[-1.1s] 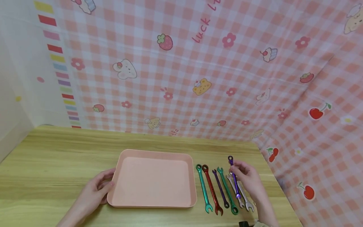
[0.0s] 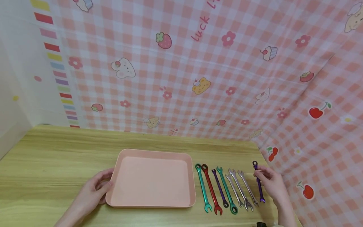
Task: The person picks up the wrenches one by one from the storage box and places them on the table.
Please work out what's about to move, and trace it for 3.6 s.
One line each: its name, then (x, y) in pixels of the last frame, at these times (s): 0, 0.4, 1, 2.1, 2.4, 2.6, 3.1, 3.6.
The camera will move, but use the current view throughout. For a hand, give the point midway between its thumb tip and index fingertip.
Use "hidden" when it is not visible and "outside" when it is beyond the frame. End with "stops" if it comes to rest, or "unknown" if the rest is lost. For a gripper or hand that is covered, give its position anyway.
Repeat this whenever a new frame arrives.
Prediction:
right hand: (251, 167) (248, 168) (245, 171) (243, 172) stops

